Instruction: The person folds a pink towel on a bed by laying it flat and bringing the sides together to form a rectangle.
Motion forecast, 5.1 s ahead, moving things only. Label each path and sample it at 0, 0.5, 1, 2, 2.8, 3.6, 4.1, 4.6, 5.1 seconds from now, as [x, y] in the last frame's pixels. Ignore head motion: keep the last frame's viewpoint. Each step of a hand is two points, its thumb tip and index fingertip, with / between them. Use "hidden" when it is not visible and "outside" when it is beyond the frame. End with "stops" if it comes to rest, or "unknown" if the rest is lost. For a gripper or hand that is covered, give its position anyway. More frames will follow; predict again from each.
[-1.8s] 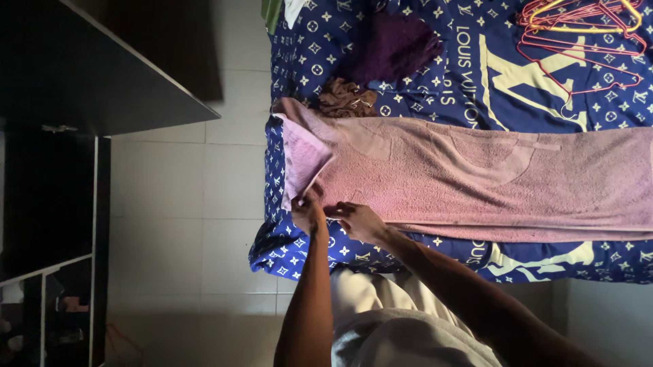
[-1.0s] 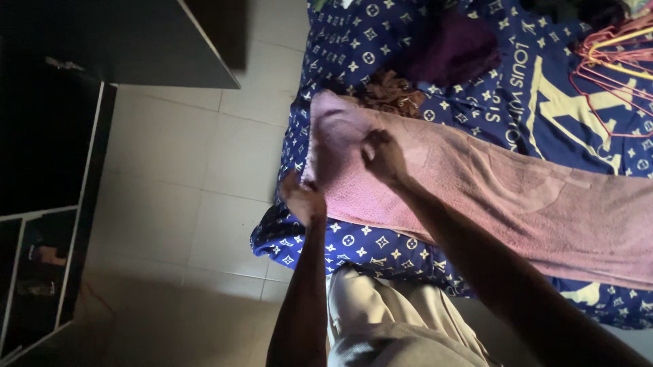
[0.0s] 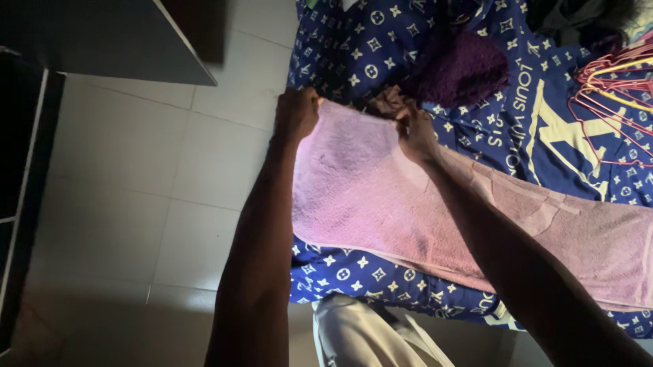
pink towel: [525, 224] [508, 225] [544, 246] [573, 271] [604, 287] [638, 292] [640, 297] outside outside
left hand: [319, 96]/[315, 98] [307, 100]/[299, 81] [423, 268]/[415, 239] [535, 345]/[540, 330] [571, 320]/[565, 320] [572, 328]/[569, 342] outside outside outside
right hand: [400, 120]/[400, 112] [386, 139]/[390, 118] [462, 254]/[481, 230] [614, 331]/[613, 329] outside outside outside outside outside

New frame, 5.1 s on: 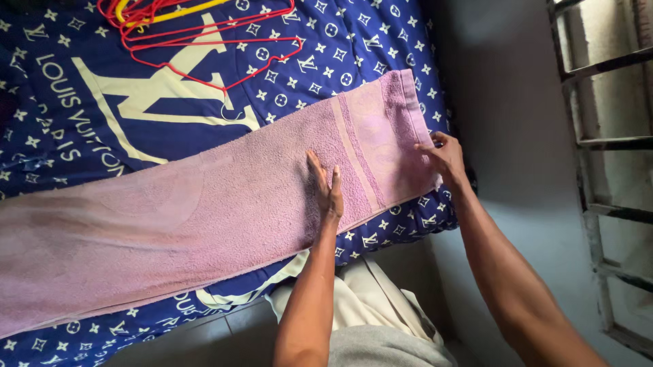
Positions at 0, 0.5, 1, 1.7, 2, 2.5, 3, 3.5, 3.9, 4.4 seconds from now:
pink towel: [209, 219] [192, 214] [184, 182] [259, 185] [252, 185] [231, 183] [182, 194] [135, 199] [136, 212] [159, 209]
left hand: [337, 167]/[305, 152] [347, 131]/[350, 113] [369, 96]/[381, 94] [384, 81]/[394, 80] [382, 78]/[390, 79] [361, 74]/[372, 76] [241, 106]/[234, 91] [234, 130]/[221, 124] [225, 123]/[226, 114] [266, 183]/[259, 158]
right hand: [418, 147]/[425, 144] [399, 158]/[406, 147] [398, 173]/[406, 169] [401, 193]/[407, 189] [399, 191]/[402, 188] [394, 213]/[401, 202] [292, 234]/[291, 229] [274, 244]/[266, 224] [271, 247]/[263, 229] [261, 243]/[262, 216]

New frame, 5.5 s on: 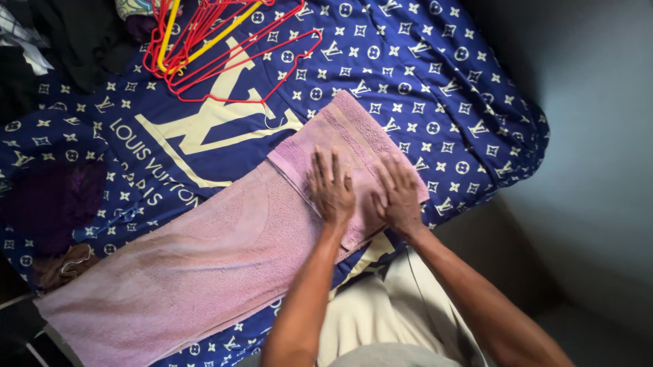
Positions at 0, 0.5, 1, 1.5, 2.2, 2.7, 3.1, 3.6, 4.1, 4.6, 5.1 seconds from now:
pink towel: [235, 236] [235, 236] [235, 236] [235, 236] [235, 236] [235, 236] [235, 236] [247, 231] [226, 248] [215, 256] [214, 258]
left hand: [350, 169]/[333, 146] [342, 144]/[329, 126] [314, 122]/[295, 107] [310, 118]/[290, 103] [348, 85]/[341, 60] [341, 133]/[336, 111] [317, 122]/[300, 101] [377, 169]/[358, 154] [295, 183]/[293, 187] [231, 207]/[234, 203] [236, 215]/[232, 216]
right hand: [375, 188]/[383, 161] [348, 146]/[342, 122] [339, 114]/[334, 87] [347, 119]/[347, 92] [378, 170]/[388, 141] [334, 180]/[341, 154] [366, 199]/[368, 171] [381, 167]/[379, 157] [321, 257]/[309, 240] [263, 304]/[254, 290] [262, 297]/[260, 285]

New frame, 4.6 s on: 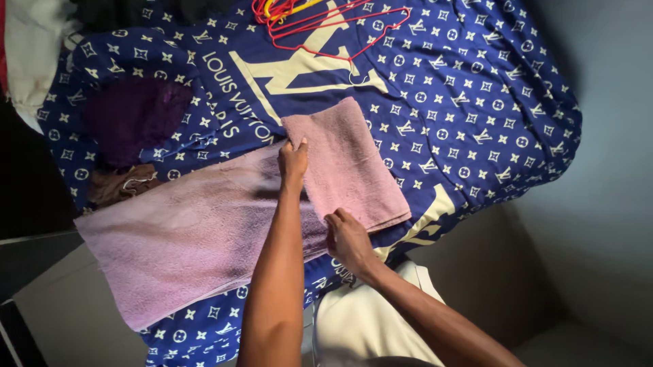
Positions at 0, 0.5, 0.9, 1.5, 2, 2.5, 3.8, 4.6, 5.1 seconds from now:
pink towel: [245, 214] [241, 213] [253, 209] [261, 205] [263, 198] [263, 198] [272, 212] [200, 246] [199, 241]
left hand: [306, 139]/[303, 140] [303, 153]/[294, 157] [305, 155]/[290, 153] [357, 169]/[341, 151] [358, 142]/[348, 123] [322, 131]/[299, 120] [368, 213]/[347, 195] [228, 248]/[217, 237] [213, 250]/[207, 246]
right hand: [332, 239]/[326, 221] [322, 241]/[322, 227] [370, 147]/[387, 145] [365, 124]/[375, 132] [372, 152]/[360, 123] [353, 120]/[354, 93] [396, 177]/[401, 167] [286, 253]/[284, 230] [281, 224]/[294, 209]

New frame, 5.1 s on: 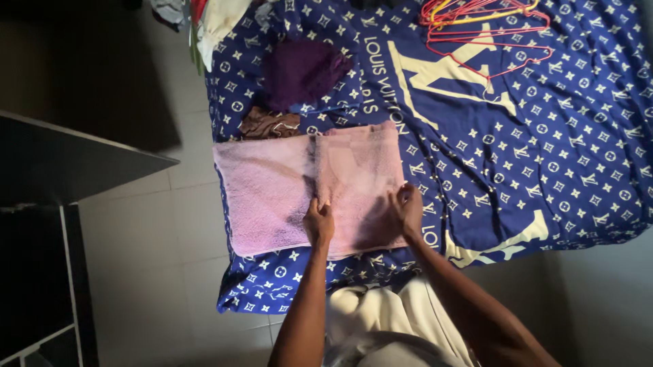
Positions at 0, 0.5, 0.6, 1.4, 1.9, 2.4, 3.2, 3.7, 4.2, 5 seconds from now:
pink towel: [311, 191] [323, 198] [324, 198] [387, 191] [379, 178] [357, 180] [359, 164] [350, 161] [345, 165] [412, 191]
left hand: [327, 200]/[319, 197] [379, 213]/[364, 191] [387, 212]/[372, 190] [456, 214]/[444, 189] [353, 230]/[349, 201] [273, 216]/[254, 216] [285, 217]/[287, 218] [276, 218]/[277, 222] [267, 210]/[262, 206] [388, 250]/[385, 241]
right hand: [391, 194]/[405, 184] [408, 187]/[411, 187] [416, 187]/[418, 181] [480, 209]/[481, 207] [371, 216]/[366, 197] [285, 204]/[282, 190] [278, 167]/[264, 153] [278, 169]/[270, 150] [262, 172]/[271, 145] [344, 121]/[354, 123]

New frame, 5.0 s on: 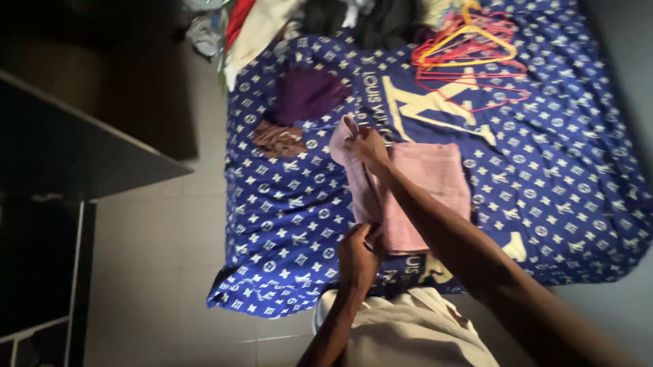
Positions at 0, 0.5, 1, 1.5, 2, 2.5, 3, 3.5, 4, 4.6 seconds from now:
pink towel: [403, 194] [445, 201] [449, 212] [446, 215] [447, 214] [460, 203] [433, 207] [428, 209] [433, 205] [447, 201]
left hand: [379, 235]/[377, 228] [510, 248]/[508, 243] [519, 263]/[524, 257] [517, 267]/[515, 258] [504, 257]/[509, 248] [454, 198]/[455, 186] [447, 191]/[445, 191] [450, 187]/[448, 188] [435, 178]/[425, 143] [449, 166]/[459, 155]
right hand: [347, 135]/[355, 138] [474, 154]/[474, 152] [495, 186]/[490, 185] [495, 189]/[498, 184] [510, 193]/[515, 188] [472, 207]/[479, 209] [449, 224]/[465, 225] [435, 231]/[451, 225] [443, 229]/[463, 225] [459, 235]/[471, 226]

